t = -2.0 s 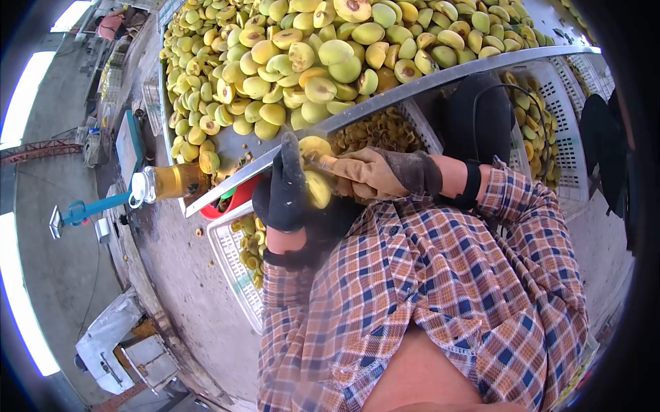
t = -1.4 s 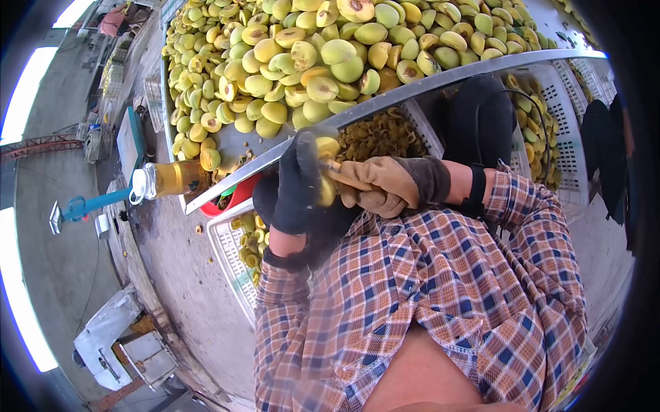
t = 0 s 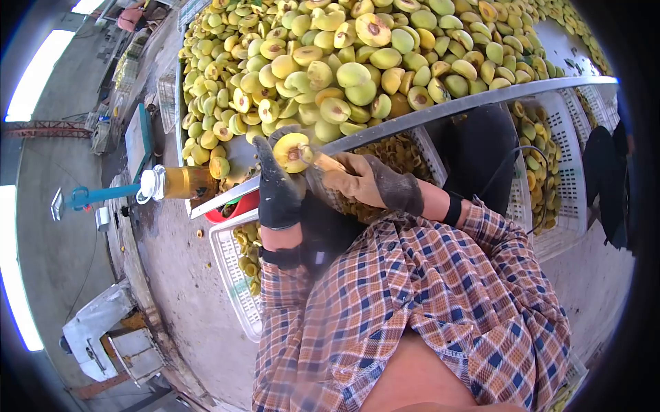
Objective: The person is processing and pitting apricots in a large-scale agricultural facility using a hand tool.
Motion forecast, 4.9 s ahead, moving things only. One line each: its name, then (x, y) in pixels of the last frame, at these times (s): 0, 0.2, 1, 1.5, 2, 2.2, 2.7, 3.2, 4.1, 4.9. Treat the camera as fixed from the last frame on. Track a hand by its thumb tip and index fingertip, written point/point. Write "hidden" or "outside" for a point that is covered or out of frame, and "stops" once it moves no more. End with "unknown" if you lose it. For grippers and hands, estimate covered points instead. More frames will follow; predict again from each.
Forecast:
wooden-handled pitting tool: (323, 161) (333, 159) (343, 193) (375, 163) (363, 142) (363, 152) (366, 165) (376, 185) (363, 201) (369, 185)
yellow apricot half: (293, 152) (314, 151) (333, 175) (338, 166) (342, 157) (346, 166) (349, 179) (356, 197) (339, 212) hidden
yellow-green apricot half: hidden hidden hidden hidden (340, 125) (345, 134) (351, 144) (368, 166) (363, 181) hidden
left hand: (253, 140)/(292, 127) (286, 142)/(312, 128) (313, 138)/(341, 162) (343, 123)/(322, 104) (342, 135)/(328, 125) (349, 141)/(332, 132) (342, 143)/(348, 129) (359, 169)/(362, 148) (357, 164)/(366, 165) (230, 248)/(232, 243)
right hand: (326, 178)/(324, 174) (335, 180)/(338, 167) (347, 205)/(356, 220) (375, 171)/(377, 189) (359, 159)/(357, 163) (359, 175)/(359, 182) (362, 189)/(362, 199) (367, 208)/(371, 214) (372, 217)/(380, 229) (379, 202)/(373, 205)

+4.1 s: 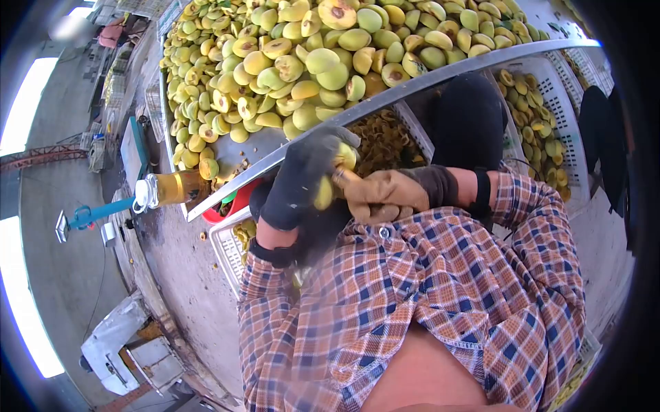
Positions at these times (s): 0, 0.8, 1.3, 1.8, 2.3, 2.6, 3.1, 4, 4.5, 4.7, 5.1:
wooden-handled pitting tool: (346, 178) (356, 165) (356, 153) (320, 142) (322, 162) (324, 171) (355, 147) (351, 141) (360, 114) (357, 120) (375, 128)
left hand: (335, 140)/(346, 141) (226, 245)/(228, 240) (260, 112)/(259, 109) (255, 128)/(289, 112) (267, 134)/(301, 126) (270, 129)/(295, 124) (307, 103)/(276, 95) (311, 108)/(298, 101) (342, 126)/(327, 111) (342, 131)/(335, 127) (362, 160)/(358, 148)
right hand: (357, 194)/(368, 207) (368, 181)/(363, 185) (356, 170)/(363, 179) (316, 161)/(322, 170) (327, 183)/(336, 202) (333, 190)/(343, 200) (351, 159)/(360, 176) (349, 156)/(354, 166) (352, 122)/(343, 123) (351, 127)/(342, 122) (368, 141)/(366, 144)

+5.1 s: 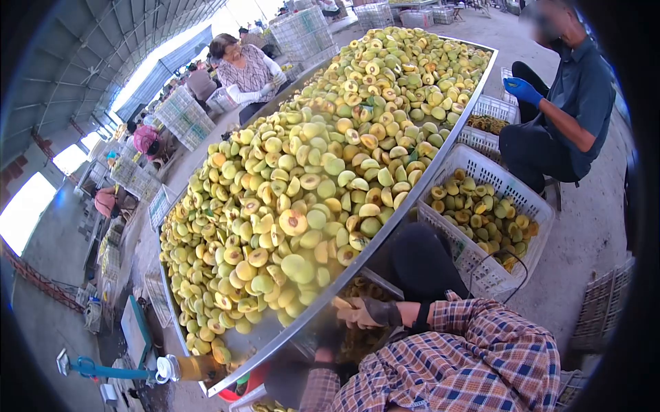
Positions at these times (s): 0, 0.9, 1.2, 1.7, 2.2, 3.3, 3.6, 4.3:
wooden-handled pitting tool: (341, 304) (390, 308) (385, 308) (382, 305) (388, 308) hidden hidden hidden
yellow-green apricot half: hidden hidden hidden (330, 344) outside hidden hidden hidden
left hand: (346, 326)/(341, 318) (334, 332)/(329, 328) (357, 336)/(353, 333) (322, 338)/(321, 331) outside (290, 346)/(286, 343) (285, 341)/(284, 336) (283, 345)/(279, 336)
right hand: (339, 315)/(339, 317) (386, 320)/(389, 321) (382, 319)/(387, 320) (378, 315)/(384, 317) (385, 318)/(388, 319) (345, 305)/(346, 298) (350, 299)/(352, 292) (348, 309)/(350, 303)

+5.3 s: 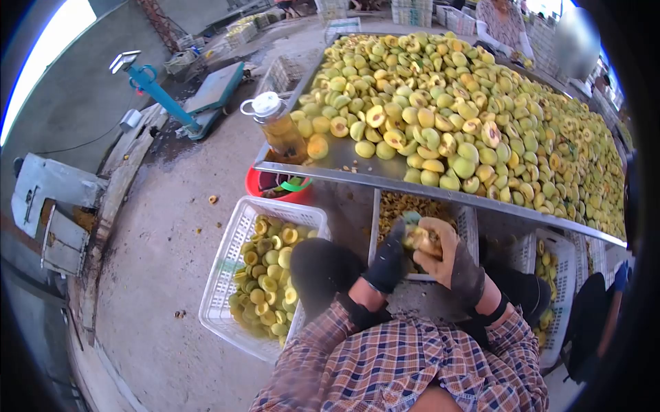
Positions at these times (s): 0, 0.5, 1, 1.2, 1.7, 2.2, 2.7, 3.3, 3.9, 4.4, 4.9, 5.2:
wooden-handled pitting tool: (431, 239) (410, 238) (419, 244) (430, 244) (448, 237) (463, 222) (445, 206) (446, 233) (445, 246) (475, 209) (462, 192) (446, 190)
yellow apricot half: (416, 238) (395, 222) (413, 226) (429, 226) hidden hidden hidden (432, 231) (347, 212) hidden hidden hidden
yellow apricot half: hidden hidden hidden hidden hidden (431, 155) (439, 189) (446, 216) (358, 193) hidden hidden hidden
yellow apricot half: hidden hidden hidden hidden hidden hidden hidden hidden hidden hidden (440, 139) (441, 173)
left hand: (407, 226)/(420, 218) (397, 214)/(393, 200) (417, 215)/(413, 191) (425, 197)/(434, 201) (431, 174)/(429, 155) (431, 157)/(426, 149) (437, 199)/(431, 185) (444, 211)/(446, 209) (350, 204)/(350, 188) (388, 151)/(391, 135) (438, 127)/(443, 127) (436, 155)/(447, 155)
right hand: (424, 251)/(426, 231) (410, 251)/(407, 247) (417, 257)/(419, 240) (430, 254)/(422, 264) (449, 245)/(444, 244) (461, 223)/(450, 230) (441, 219)/(441, 212) (446, 243)/(435, 257) (443, 250)/(440, 255) (474, 219)/(465, 227) (462, 199)/(451, 206) (443, 201)/(440, 197)

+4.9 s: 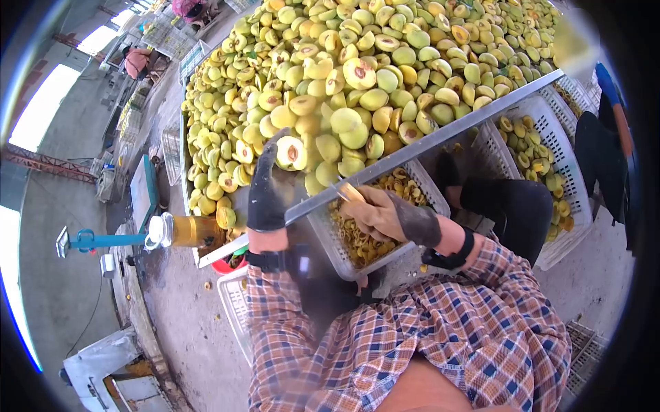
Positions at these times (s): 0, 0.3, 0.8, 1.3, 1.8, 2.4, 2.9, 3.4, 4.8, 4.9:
wooden-handled pitting tool: (351, 194) (329, 210) (332, 240) (348, 218) (366, 211) (339, 217) (346, 227) (403, 152) (365, 227) (370, 224)
yellow apricot half: (291, 153) (308, 202) (314, 226) (292, 192) (304, 212) (318, 235) (322, 246) (339, 244) hidden hidden
yellow apricot half: hidden hidden hidden hidden hidden (317, 201) (323, 211) (332, 216) (333, 201) (345, 201)
left hand: (275, 149)/(289, 133) (286, 192)/(303, 175) (304, 212)/(293, 190) (292, 182)/(282, 170) (291, 151)/(277, 136) (322, 223)/(296, 197) (313, 225)/(308, 208) (338, 226)/(330, 205) (319, 224)/(309, 200) (333, 216)/(323, 190)
right hand: (351, 207)/(350, 214) (330, 228)/(330, 217) (333, 259)/(327, 243) (350, 236)/(349, 244) (361, 217)/(359, 230) (341, 236)/(345, 225) (346, 245)/(346, 232) (382, 183)/(365, 175) (370, 240)/(367, 238) (374, 234)/(373, 241)

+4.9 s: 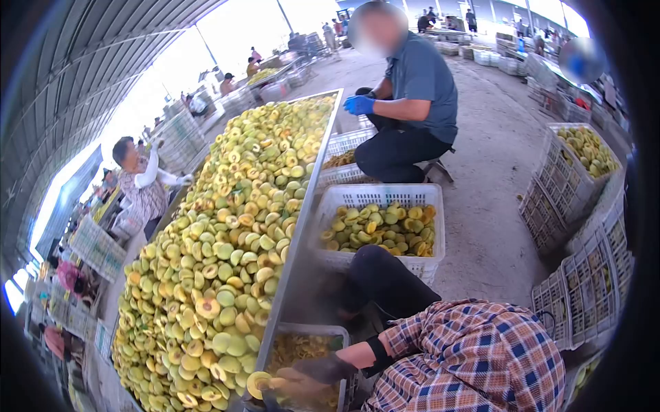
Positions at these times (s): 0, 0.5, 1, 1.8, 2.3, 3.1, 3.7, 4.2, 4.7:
wooden-handled pitting tool: (276, 383) (278, 381) (287, 386) (300, 398) (303, 406) (314, 387) (294, 384) (291, 369) (252, 373)
yellow apricot half: (259, 384) (262, 383) (270, 388) (282, 400) (289, 405) outside hidden hidden hidden
left hand: (260, 397)/(242, 388) (264, 383)/(246, 374) (280, 405)/(262, 401) (289, 405)/(263, 406) (286, 405)/(272, 401) outside outside (218, 390)/(202, 386) (233, 364)/(211, 361)
right hand: (284, 386)/(290, 390) (285, 390)/(278, 386) (290, 392)/(291, 394) (305, 405)/(308, 408) (317, 407)/outside (320, 390)/(328, 393) (301, 389)/(308, 394) (296, 372)/(299, 378) (255, 380)/(253, 381)

